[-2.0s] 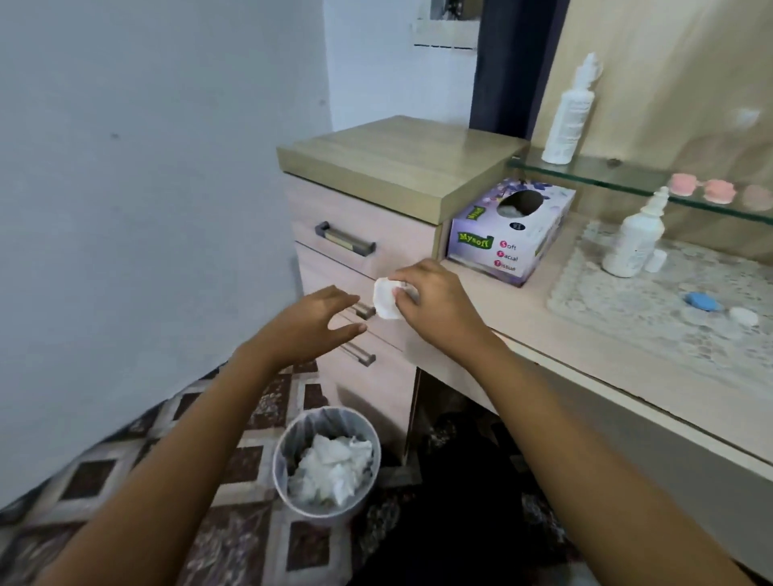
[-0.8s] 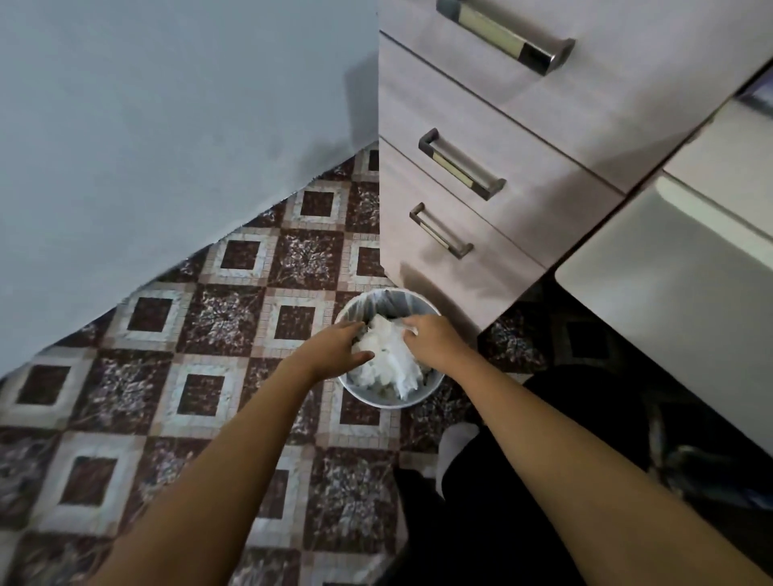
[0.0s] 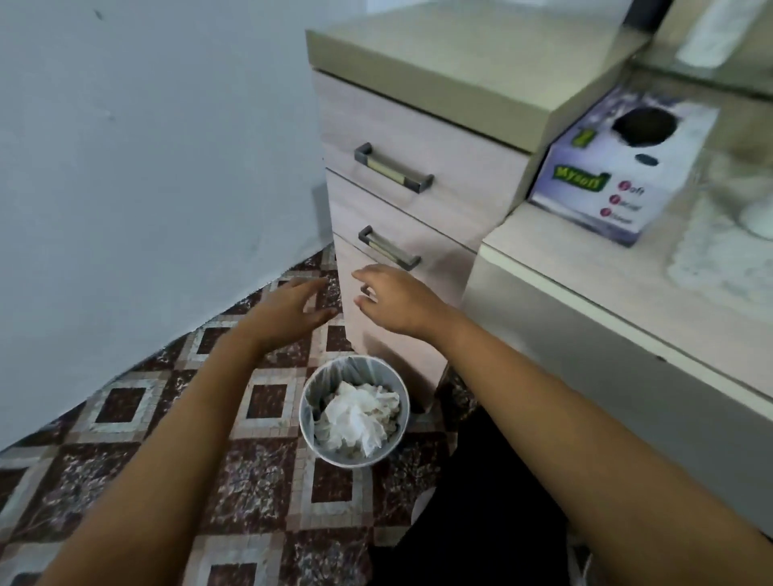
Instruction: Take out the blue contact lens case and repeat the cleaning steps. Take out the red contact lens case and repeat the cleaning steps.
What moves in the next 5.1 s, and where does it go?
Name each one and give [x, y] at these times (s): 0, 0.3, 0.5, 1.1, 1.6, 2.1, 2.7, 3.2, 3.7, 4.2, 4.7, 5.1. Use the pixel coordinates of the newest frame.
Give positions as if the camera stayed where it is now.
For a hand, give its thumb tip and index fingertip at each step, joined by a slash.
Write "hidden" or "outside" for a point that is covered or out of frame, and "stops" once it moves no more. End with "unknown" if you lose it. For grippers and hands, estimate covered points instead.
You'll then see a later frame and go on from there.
small white lens solution bottle: [761, 214] [761, 214] [761, 214] [761, 214] [761, 214] outside outside [765, 238] [772, 249] outside outside outside
left hand: [338, 310]/[331, 278] [395, 249]/[384, 203] [504, 222]/[495, 165] outside outside outside outside outside [767, 265]/outside outside outside outside
right hand: [359, 292]/[355, 271] [421, 231]/[414, 195] [537, 209]/[529, 175] outside outside outside outside outside outside outside outside outside

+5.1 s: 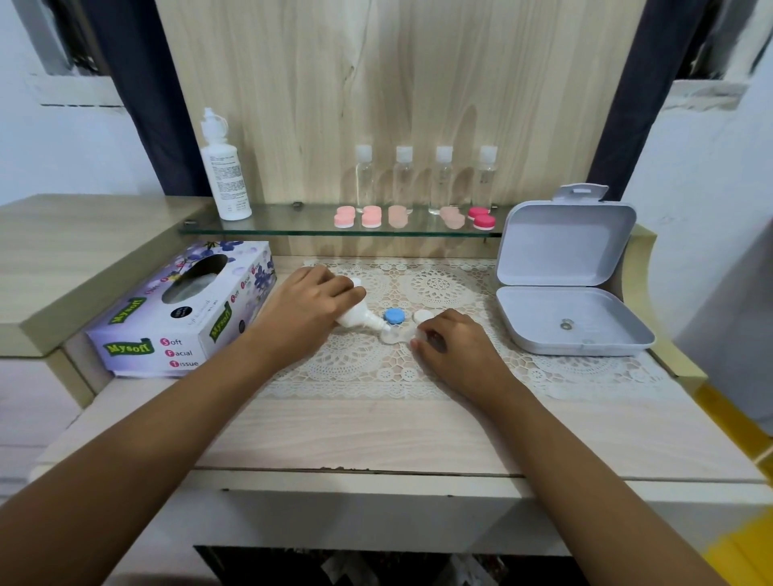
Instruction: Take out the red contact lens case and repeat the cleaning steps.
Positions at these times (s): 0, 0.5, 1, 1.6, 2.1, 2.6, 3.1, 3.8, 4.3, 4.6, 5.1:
small white lens solution bottle: [354, 314] [369, 310] [381, 313] [380, 314] [380, 311] [341, 270] [322, 273] [321, 280] stops
blue lens case cap: [394, 315] [394, 315] [394, 315] [394, 315] [394, 315] [394, 315] [394, 315] [391, 316] [389, 317] [387, 331] [389, 333]
left hand: [339, 326]/[355, 292] [354, 321]/[368, 287] [366, 317]/[383, 292] [364, 320]/[381, 292] [364, 323]/[378, 289] [361, 278]/[339, 249] [352, 271]/[310, 252] [406, 309]/[390, 303] [394, 318]/[395, 312] [393, 334]/[396, 321] [401, 342]/[402, 319]

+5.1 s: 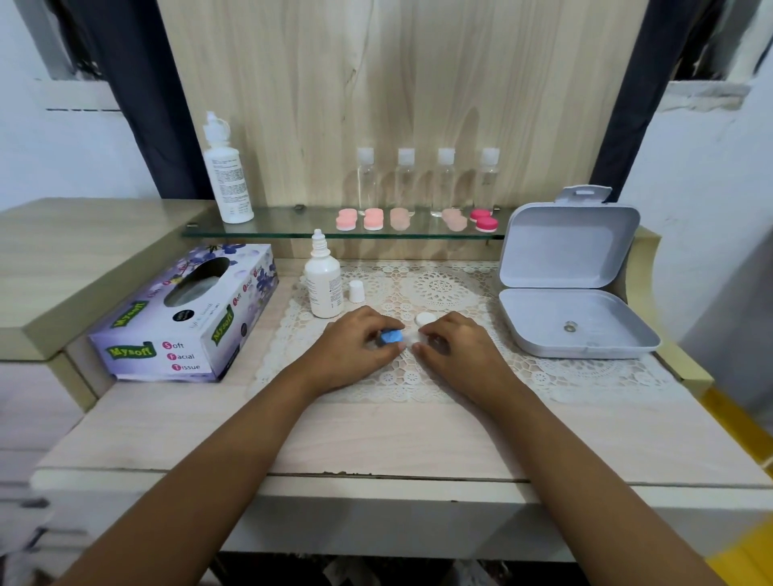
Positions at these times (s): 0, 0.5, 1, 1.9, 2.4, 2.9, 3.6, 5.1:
left hand: [403, 345]/[405, 322] [403, 337]/[394, 319] [397, 340]/[404, 323] [401, 340]/[392, 331] [398, 338]/[403, 319] [394, 347]/[405, 326] [397, 344]/[399, 331] [400, 344]/[397, 333]
right hand: [414, 340]/[419, 332] [414, 341]/[418, 331] [414, 340]/[418, 330] [414, 341]/[420, 335] [415, 342]/[419, 335] [415, 341]/[419, 335] [415, 342]/[418, 334] [431, 322]/[427, 309]

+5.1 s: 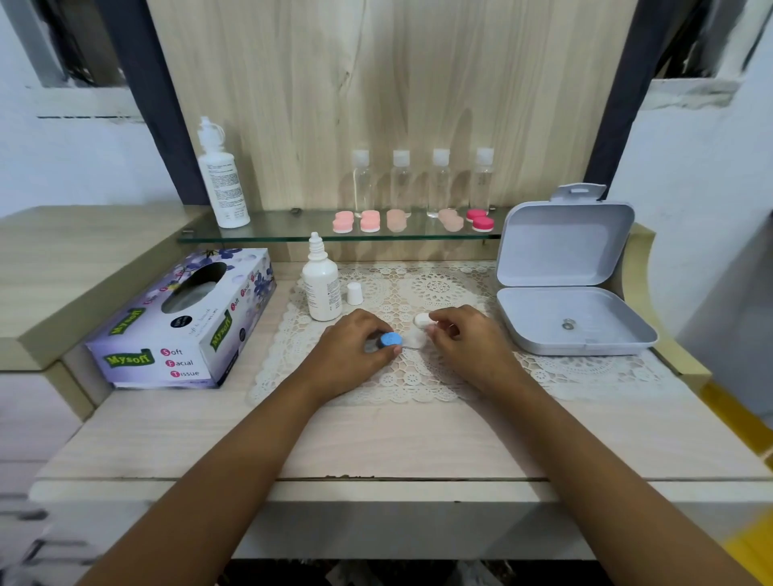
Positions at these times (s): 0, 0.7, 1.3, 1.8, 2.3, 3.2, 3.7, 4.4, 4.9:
white lens case cap: [424, 320] [424, 319] [413, 335] stops
right hand: [430, 323]/[425, 310] [424, 319]/[423, 307] [410, 338]/[405, 324] [411, 340]/[409, 325] [402, 342]/[418, 333] [403, 348]/[419, 338] [414, 340]/[409, 324] [408, 346]/[416, 336] [412, 341]/[404, 328]

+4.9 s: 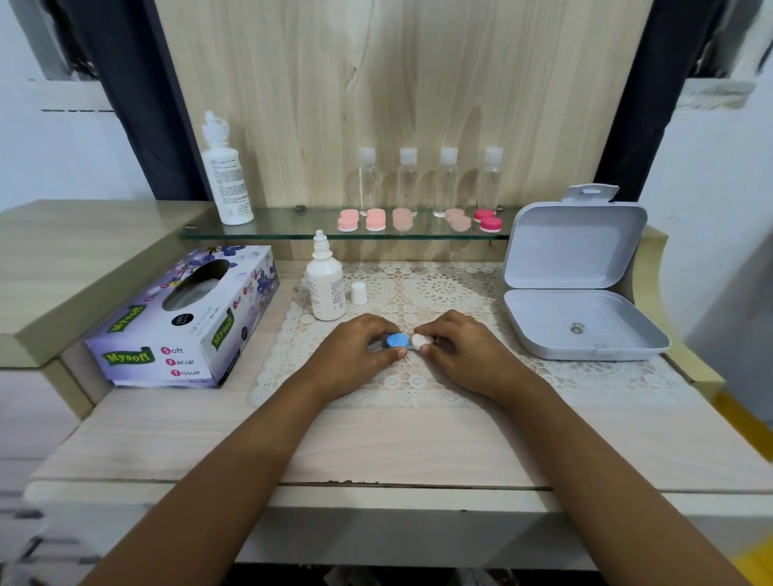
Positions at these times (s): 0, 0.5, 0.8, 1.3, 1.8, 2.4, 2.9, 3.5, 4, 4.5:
blue lens case cap: [397, 341] [410, 310] [429, 228] [428, 212] stops
white lens case cap: [420, 341] [430, 319] [439, 240] [430, 221] stops
clear lens case base: [409, 346] [420, 320] [433, 238] hidden hidden [428, 220] stops
translucent pale pink lens case: [458, 221] [458, 221] [458, 221] hidden hidden [455, 216] [431, 271] [414, 341] stops
pale pink lens case cap: [455, 215] [455, 215] [455, 215] hidden hidden [453, 213] [424, 264] [406, 338] stops
pale pink lens case cap: [460, 224] [460, 224] [460, 224] hidden hidden hidden [439, 278] [424, 341] stops
left hand: [406, 348]/[403, 330] [405, 340]/[392, 303] [405, 342]/[396, 315] [404, 341]/[397, 314] [405, 341]/[396, 315] [404, 342]/[397, 315] [402, 333]/[393, 303] [410, 342]/[408, 333] stops
right hand: [417, 343]/[409, 329] [423, 320]/[425, 313] [431, 237]/[441, 241] [426, 214]/[444, 220] [422, 214]/[441, 217] [466, 225]/[468, 224] [432, 276]/[440, 266] [420, 345]/[418, 327] [419, 346]/[417, 337] [419, 345]/[415, 335]

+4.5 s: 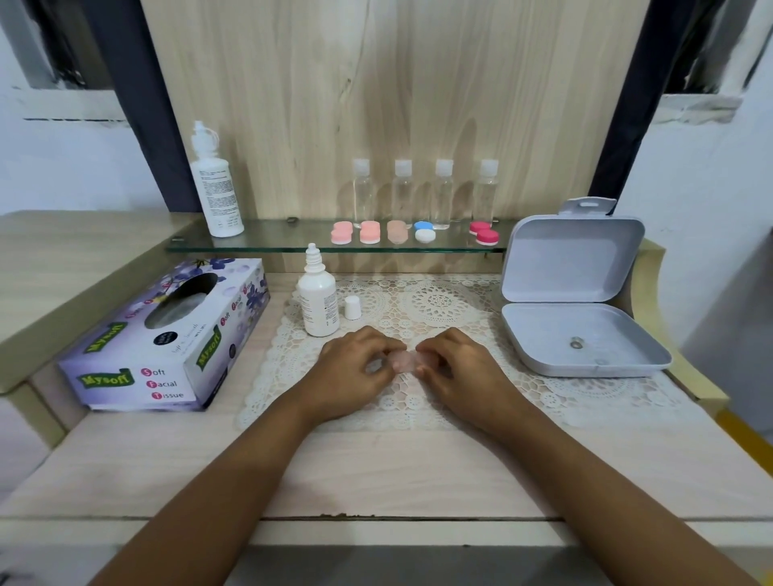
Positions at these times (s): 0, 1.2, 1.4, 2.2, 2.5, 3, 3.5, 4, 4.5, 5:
pale pink lens case cap: [401, 360] [380, 333] [390, 329] [397, 335] stops
pale pink lens case cap: [424, 360] [421, 359] [421, 359] [421, 359] [423, 359] [422, 361] [423, 357] [422, 360] [423, 357] [437, 331]
left hand: [405, 360]/[407, 349] [389, 331]/[389, 320] [397, 330]/[398, 314] [406, 366]/[400, 347] [403, 366]/[401, 350] [406, 367]/[403, 348] stops
right hand: [416, 362]/[412, 351] [417, 359]/[411, 343] [416, 360]/[411, 346] [414, 362]/[412, 346] [409, 363]/[420, 344] [419, 363]/[410, 351] [424, 355]/[414, 329] [420, 364]/[405, 340] [410, 370]/[408, 327] [433, 324]/[442, 327]

